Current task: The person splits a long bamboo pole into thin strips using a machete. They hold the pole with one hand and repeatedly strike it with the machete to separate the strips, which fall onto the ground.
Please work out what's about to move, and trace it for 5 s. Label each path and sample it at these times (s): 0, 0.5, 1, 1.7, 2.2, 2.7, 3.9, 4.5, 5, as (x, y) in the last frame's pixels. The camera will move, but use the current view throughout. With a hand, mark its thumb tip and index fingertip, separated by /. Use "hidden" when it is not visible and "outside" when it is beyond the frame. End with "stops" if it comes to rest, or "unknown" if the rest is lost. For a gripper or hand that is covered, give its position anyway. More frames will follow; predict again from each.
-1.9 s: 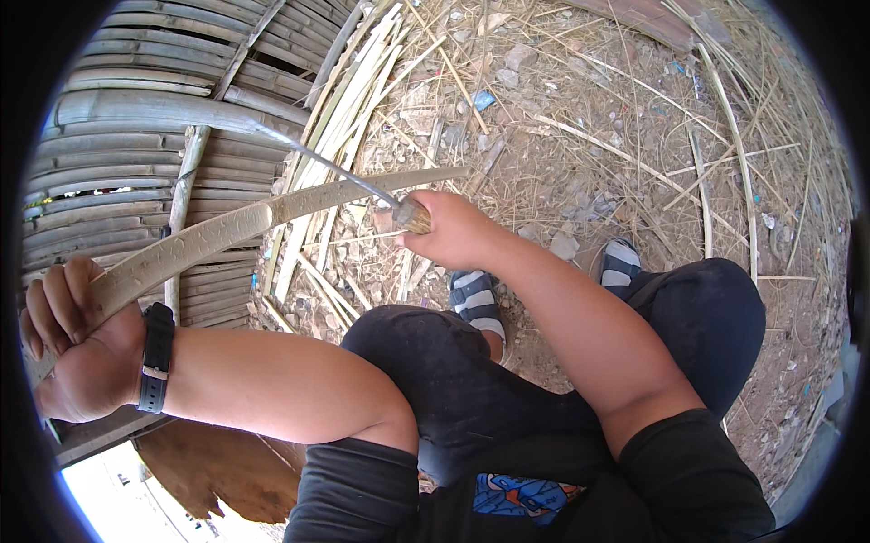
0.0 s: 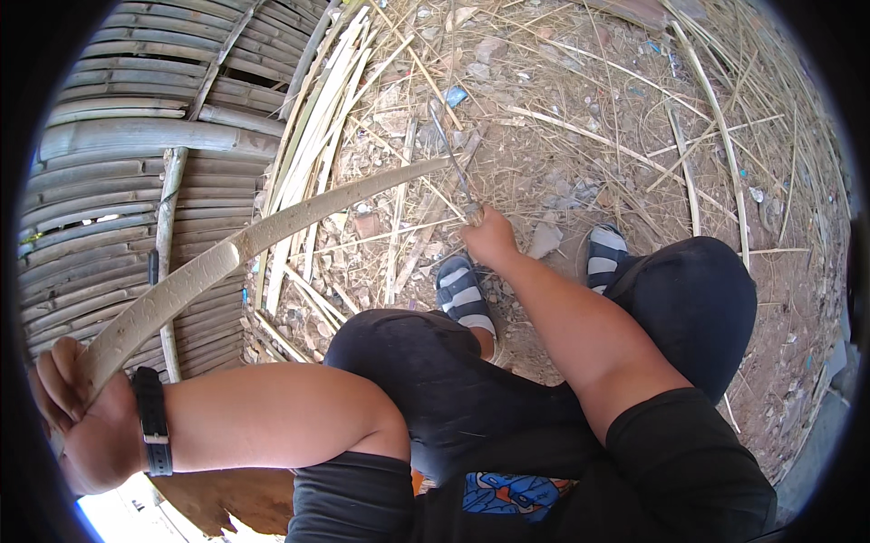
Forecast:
long split bamboo slat: (237, 250) (229, 295) (253, 231) (252, 230) (255, 230) (254, 229) (254, 225) (249, 234) hidden
machete with wooden handle: (457, 168) (475, 160) (478, 202) (485, 202) (487, 201) (474, 202) (475, 199) (485, 201) (436, 187)
right hand: (468, 229)/(479, 216) (474, 222)/(487, 212) (490, 253)/(504, 237) (498, 256)/(509, 239) (498, 254)/(510, 243) (499, 259)/(510, 244) (500, 260)/(512, 250) (498, 258)/(509, 248) (479, 250)/(484, 233)

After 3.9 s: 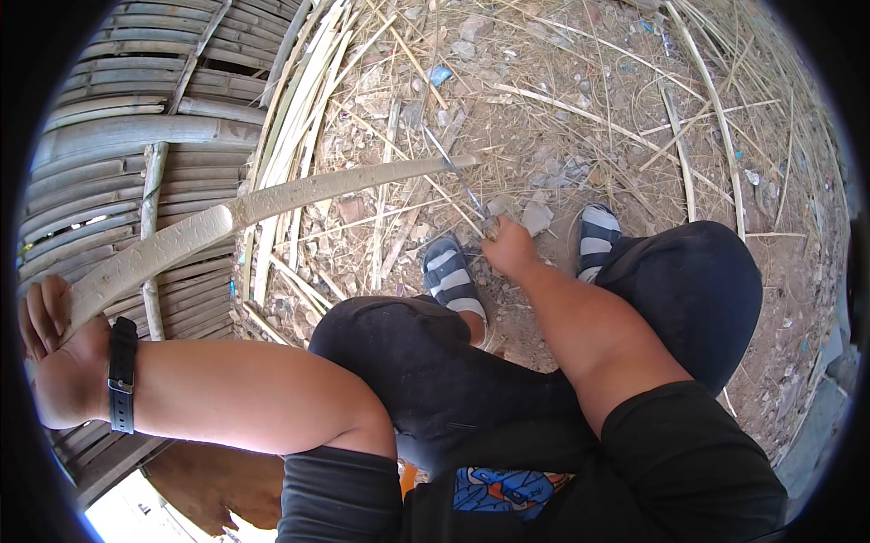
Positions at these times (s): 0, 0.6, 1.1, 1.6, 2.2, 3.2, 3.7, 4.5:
machete with wooden handle: (461, 179) (471, 182) (420, 168) (437, 173) (478, 180) (433, 164) (455, 162) (480, 185)
right hand: (488, 242)/(501, 231) (485, 240)/(497, 229) (465, 232)/(470, 214) (469, 235)/(480, 219) (472, 229)/(485, 218) (447, 223)/(454, 210) (470, 228)/(481, 211) (483, 243)/(498, 230)

